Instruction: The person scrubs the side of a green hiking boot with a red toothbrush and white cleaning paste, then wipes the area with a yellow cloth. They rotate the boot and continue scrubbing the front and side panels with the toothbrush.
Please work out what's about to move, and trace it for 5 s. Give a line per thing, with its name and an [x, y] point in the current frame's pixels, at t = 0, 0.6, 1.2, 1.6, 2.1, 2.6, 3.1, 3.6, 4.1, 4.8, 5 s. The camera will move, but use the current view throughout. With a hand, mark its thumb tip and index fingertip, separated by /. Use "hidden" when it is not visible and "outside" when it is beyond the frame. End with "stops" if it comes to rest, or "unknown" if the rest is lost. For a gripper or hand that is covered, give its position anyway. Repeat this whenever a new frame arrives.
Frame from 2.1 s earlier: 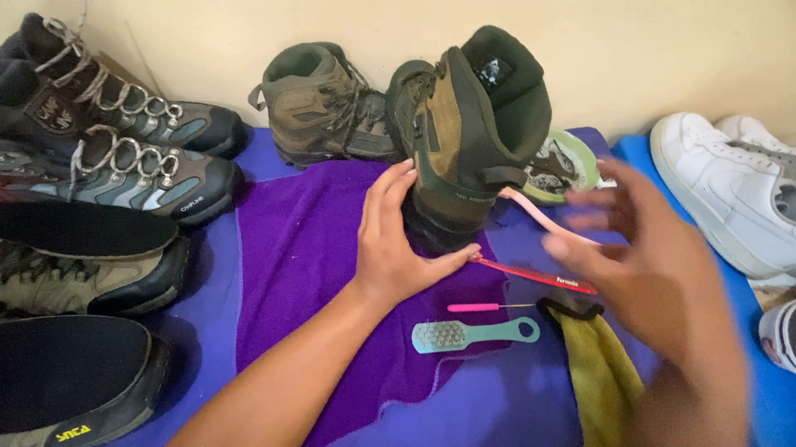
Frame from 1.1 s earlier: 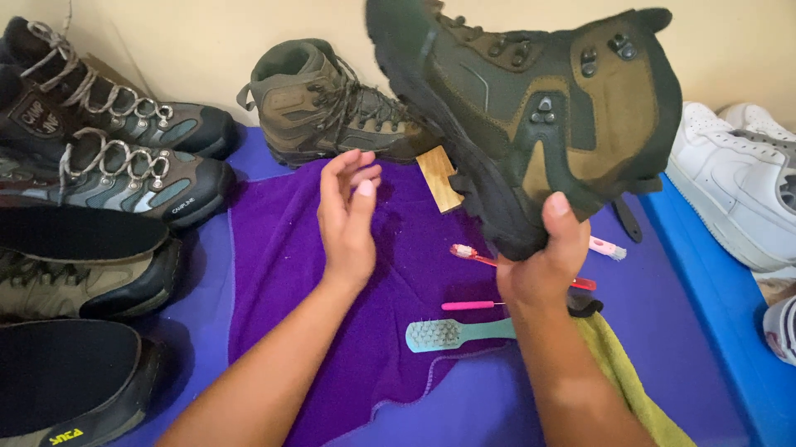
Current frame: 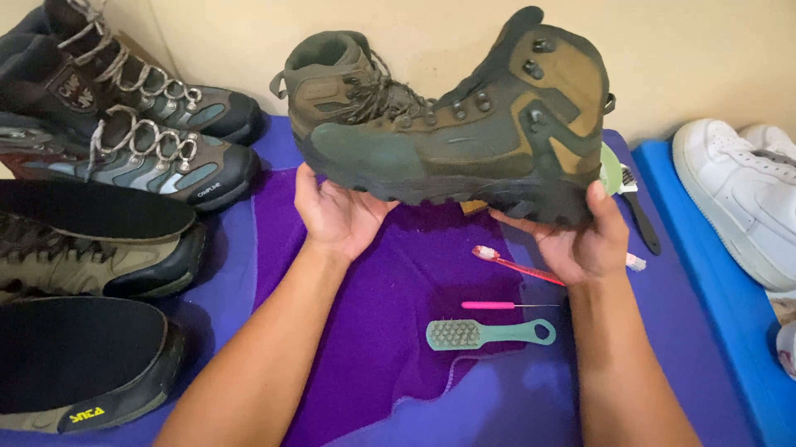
green and tan unlaced hiking boot: [479, 137] [510, 136] [523, 142] [522, 142] [528, 150] [522, 150] [518, 142] [526, 138] [521, 141] [513, 143] [513, 142]
left hand: [309, 155]/[352, 139] [337, 163]/[398, 133] [348, 155]/[416, 155] [346, 157]/[400, 167] [360, 166]/[422, 159] [356, 163]/[405, 179] [338, 147]/[422, 187] [352, 151]/[435, 192] [353, 156]/[418, 176] [350, 159]/[395, 172] [352, 163]/[390, 176]
right hand: [606, 176]/[557, 143] [620, 177]/[583, 134] [641, 180]/[603, 129] [639, 181]/[603, 129] [644, 184]/[609, 125] [640, 187]/[606, 128] [617, 206]/[623, 147] [618, 210]/[627, 143] [618, 217]/[629, 136] [608, 208]/[617, 132] [606, 200]/[616, 131]

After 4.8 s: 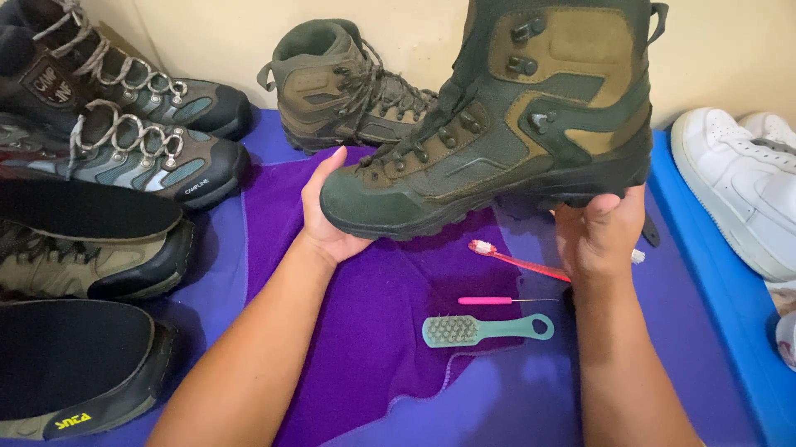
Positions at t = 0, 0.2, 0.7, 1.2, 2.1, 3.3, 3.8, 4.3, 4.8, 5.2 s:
green and tan unlaced hiking boot: [510, 134] [509, 133] [510, 135] [512, 135] [480, 165] [471, 174] [457, 165] [452, 164] [451, 170] [445, 168]
red toothbrush: [532, 267] [532, 267] [532, 267] [532, 267] [532, 267] [532, 267] [532, 267] [538, 251] [622, 174] [603, 177]
left hand: [342, 151]/[388, 165] [344, 156]/[383, 169] [347, 164]/[383, 166] [355, 174]/[388, 172] [417, 217]/[443, 199] [441, 224]/[454, 193] [426, 207]/[442, 187] [424, 205]/[440, 183] [430, 202]/[441, 181] [430, 197]/[437, 176]
right hand: [608, 201]/[617, 122] [605, 192]/[616, 121] [615, 182]/[613, 129] [624, 173]/[611, 128] [587, 162]/[568, 132] [590, 164]/[559, 152] [543, 245]/[525, 242] [544, 264]/[548, 267] [618, 189]/[633, 174] [607, 190]/[615, 166]

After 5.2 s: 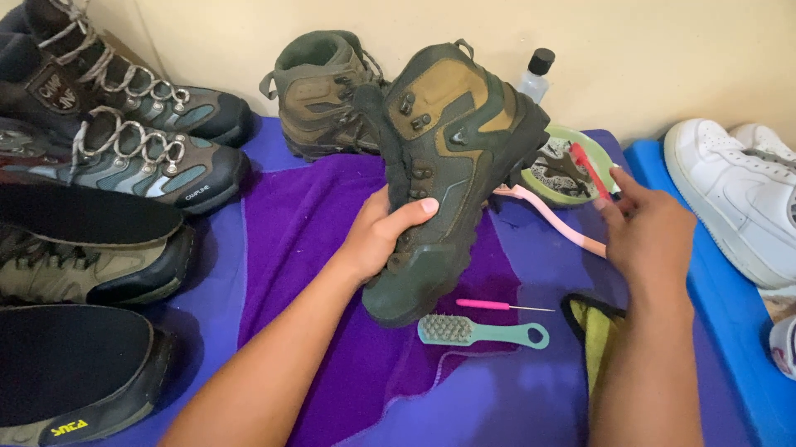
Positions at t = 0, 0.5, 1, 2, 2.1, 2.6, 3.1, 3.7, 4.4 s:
red toothbrush: [599, 186] [589, 188] [641, 158] [652, 159] [659, 162] [584, 165] [562, 183] [561, 180] [545, 202]
right hand: [604, 199]/[611, 175] [601, 209]/[598, 186] [672, 183]/[664, 166] [680, 160]/[706, 162] [689, 160]/[715, 165] [646, 169]/[648, 165] [623, 172]/[619, 168] [615, 172]/[610, 169] [618, 174]/[610, 170]

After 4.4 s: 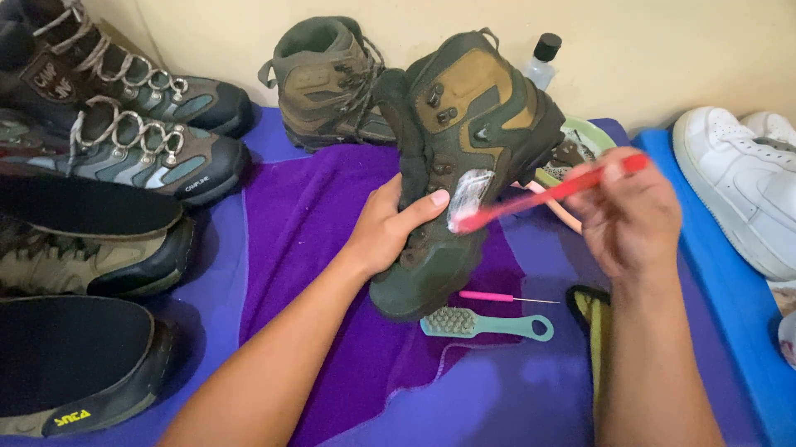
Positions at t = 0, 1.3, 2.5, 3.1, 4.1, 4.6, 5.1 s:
red toothbrush: [551, 192] [533, 198] [562, 179] [570, 170] [561, 169] [559, 178] [574, 165]
right hand: [626, 163]/[618, 159] [601, 171]/[594, 169] [638, 161]/[631, 158] [644, 156]/[633, 155] [637, 161]/[627, 160] stops

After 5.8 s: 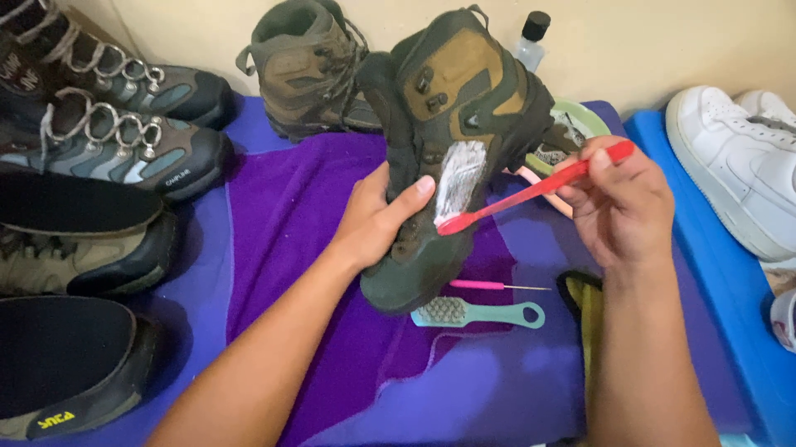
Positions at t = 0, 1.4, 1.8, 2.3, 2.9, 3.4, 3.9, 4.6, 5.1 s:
green and tan unlaced hiking boot: [448, 156] [463, 162] [466, 164] [457, 162] stops
red toothbrush: [536, 189] [546, 190] [512, 200] [576, 160] [563, 156] [578, 146] [545, 175] [569, 150] [563, 145]
left hand: [427, 183]/[430, 169] [442, 191]/[438, 168] [446, 194]/[441, 166] [440, 193]/[437, 166] [438, 190]/[437, 164] stops
right hand: [604, 152]/[592, 153] [601, 150]/[595, 149] [568, 159]/[564, 156] [637, 139]/[629, 137] [626, 142]/[615, 139] [640, 140]/[632, 136] [620, 144]/[611, 142] [637, 141]/[631, 138] [643, 138]/[634, 138]

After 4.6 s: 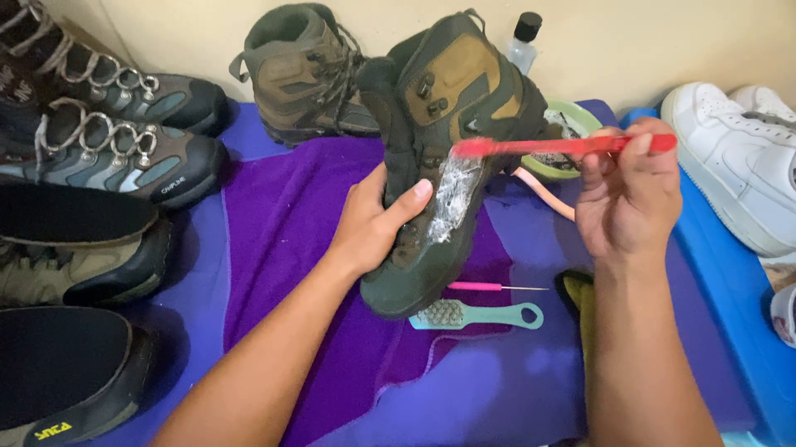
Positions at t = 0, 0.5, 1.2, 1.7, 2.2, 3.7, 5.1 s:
red toothbrush: [563, 147] [557, 141] [577, 138] [577, 129] [553, 153] [669, 140] [580, 130]
left hand: [424, 183]/[424, 169] [427, 187]/[427, 171] [437, 194]/[434, 165] stops
right hand: [631, 136]/[625, 133] [637, 133]/[628, 133] [654, 134]/[645, 133] [647, 132]/[638, 130] [643, 133]/[634, 133] [733, 154]/[721, 160] [655, 134]/[638, 134]

